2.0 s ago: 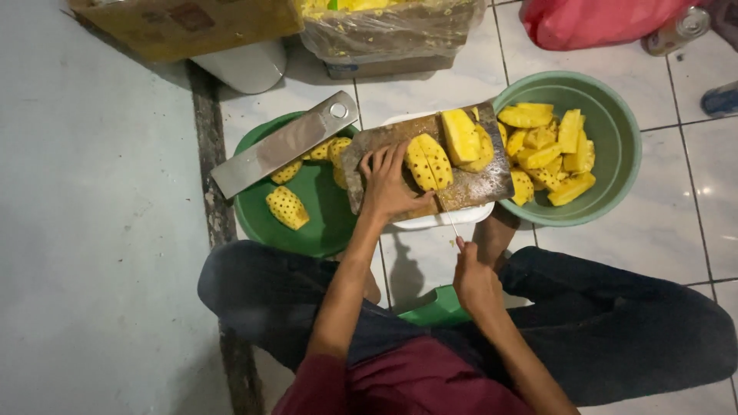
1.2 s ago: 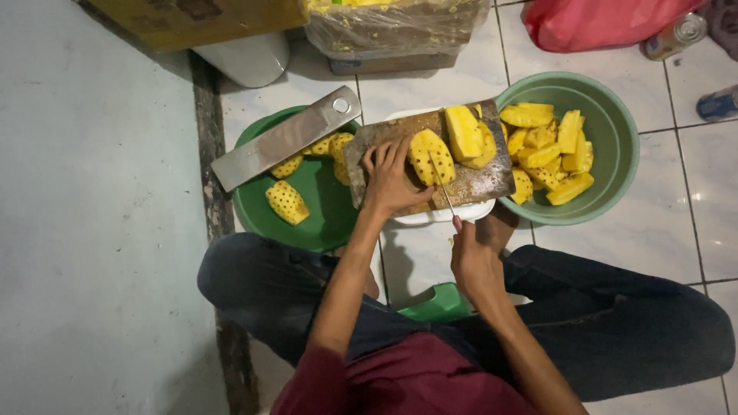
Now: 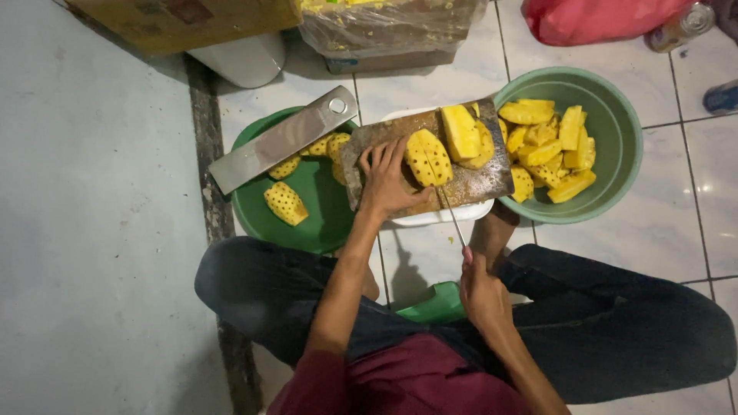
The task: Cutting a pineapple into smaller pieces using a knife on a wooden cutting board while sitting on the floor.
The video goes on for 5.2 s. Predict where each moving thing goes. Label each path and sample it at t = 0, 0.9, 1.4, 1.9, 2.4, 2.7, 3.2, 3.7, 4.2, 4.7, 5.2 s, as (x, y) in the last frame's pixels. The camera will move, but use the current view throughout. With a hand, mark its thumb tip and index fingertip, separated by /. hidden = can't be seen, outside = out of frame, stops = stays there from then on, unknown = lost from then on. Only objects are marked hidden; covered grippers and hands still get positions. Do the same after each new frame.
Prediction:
knife with pink handle: (458, 231) (442, 189) (440, 181) (435, 171) (450, 216) (458, 232) (457, 210) (442, 182) (445, 177) (438, 176) (453, 226)
right hand: (467, 269)/(472, 265) (448, 219)/(454, 212) (446, 209)/(452, 212) (437, 181)/(446, 196) (461, 244)/(465, 243) (466, 264)/(472, 263) (459, 242)/(467, 240) (442, 197)/(449, 205) (448, 204)/(454, 205) (440, 192)/(448, 201) (462, 254)/(466, 248)

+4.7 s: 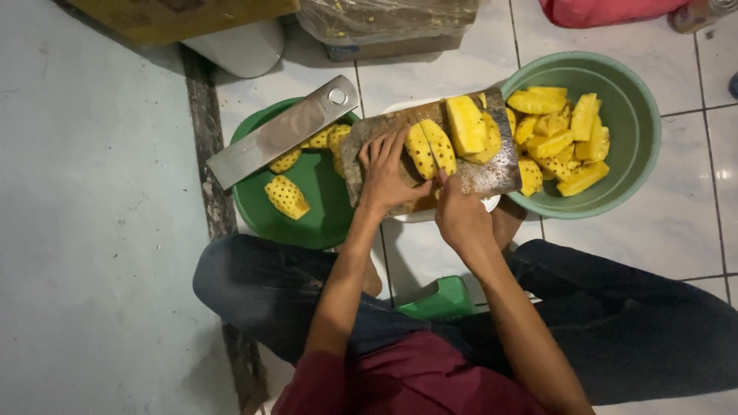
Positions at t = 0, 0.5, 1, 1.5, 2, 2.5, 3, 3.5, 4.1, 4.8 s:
knife with pink handle: (438, 166) (454, 217) (460, 215) (450, 196) (437, 158) (445, 177) (442, 173) (446, 189) (445, 184) (458, 222)
right hand: (440, 183)/(448, 192) (462, 246)/(466, 239) (467, 245)/(474, 252) (454, 224)/(458, 218) (437, 176)/(448, 185) (450, 198)/(457, 200) (442, 190)/(452, 195) (450, 213)/(457, 208) (447, 204)/(456, 205) (466, 255)/(470, 248)

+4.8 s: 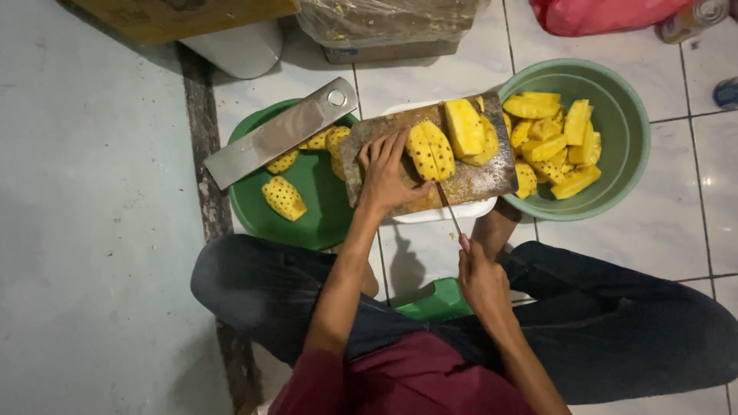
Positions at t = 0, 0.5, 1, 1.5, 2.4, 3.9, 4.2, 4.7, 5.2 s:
knife with pink handle: (455, 222) (455, 214) (448, 184) (449, 183) (448, 192) (446, 180) (445, 190) (444, 201) (455, 232)
right hand: (464, 256)/(468, 248) (462, 246)/(465, 236) (450, 211)/(457, 202) (451, 211)/(458, 203) (451, 219)/(455, 212) (446, 197)/(454, 205) (449, 206)/(454, 216) (450, 228)/(456, 232) (460, 265)/(469, 265)

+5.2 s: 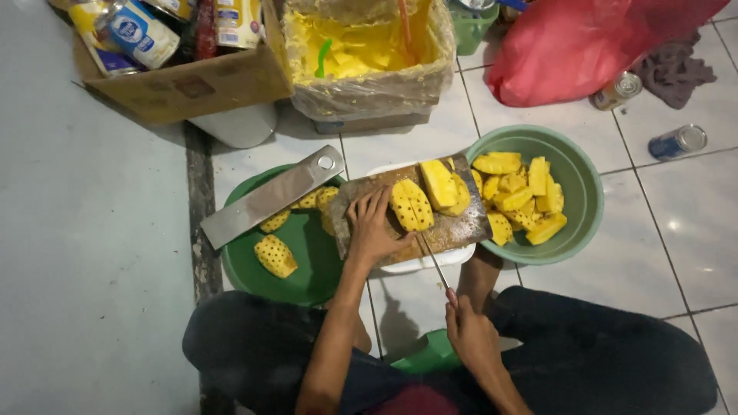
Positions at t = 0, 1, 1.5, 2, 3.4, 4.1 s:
knife with pink handle: (442, 278) (431, 237) (427, 234) (417, 215) (432, 249) (426, 242)
right hand: (449, 309)/(458, 309) (443, 273)/(440, 253) (437, 262)/(430, 243) (427, 242)/(421, 222) (445, 284)/(437, 264) (437, 266)/(429, 247)

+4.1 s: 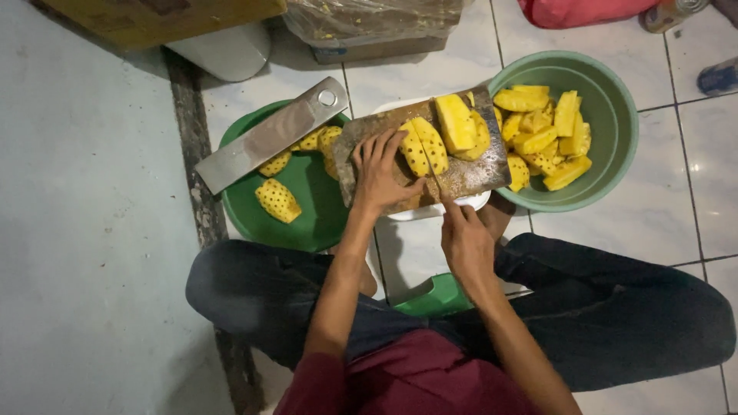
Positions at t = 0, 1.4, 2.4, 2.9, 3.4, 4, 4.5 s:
knife with pink handle: (438, 188) (430, 160) (446, 205) (449, 213) (428, 160) (432, 174) (442, 193)
right hand: (449, 215)/(441, 193) (439, 188)/(432, 165) (457, 241)/(452, 216) (461, 257)/(454, 234) (436, 190)/(430, 162) (441, 204)/(436, 177) (452, 228)/(445, 201)

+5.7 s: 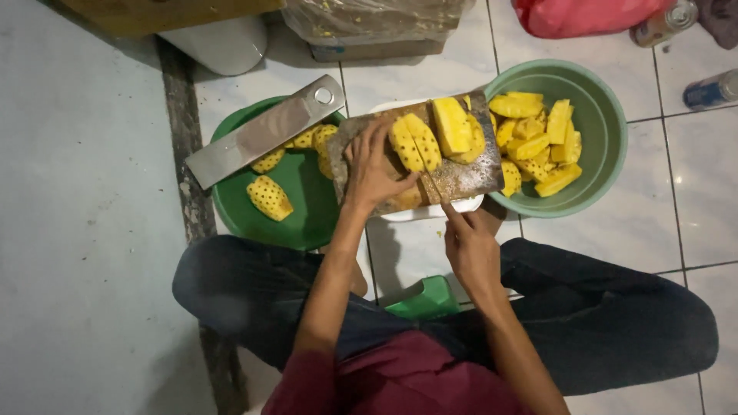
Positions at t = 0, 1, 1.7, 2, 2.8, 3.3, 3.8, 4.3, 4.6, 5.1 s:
knife with pink handle: (439, 194) (450, 217) (445, 196) (434, 170) (431, 169) (430, 171) (436, 185) (448, 208) (453, 201) (430, 167)
left hand: (419, 173)/(392, 122) (423, 178)/(400, 131) (423, 174)/(405, 119) (422, 178)/(410, 122) (424, 179)/(404, 124) stops
right hand: (451, 224)/(443, 204) (459, 250)/(450, 227) (455, 234)/(450, 209) (444, 199)/(435, 177) (441, 204)/(434, 181) (438, 204)/(432, 176) (444, 219)/(438, 191) (462, 256)/(456, 228) (465, 252)/(459, 223) (439, 201)/(431, 172)

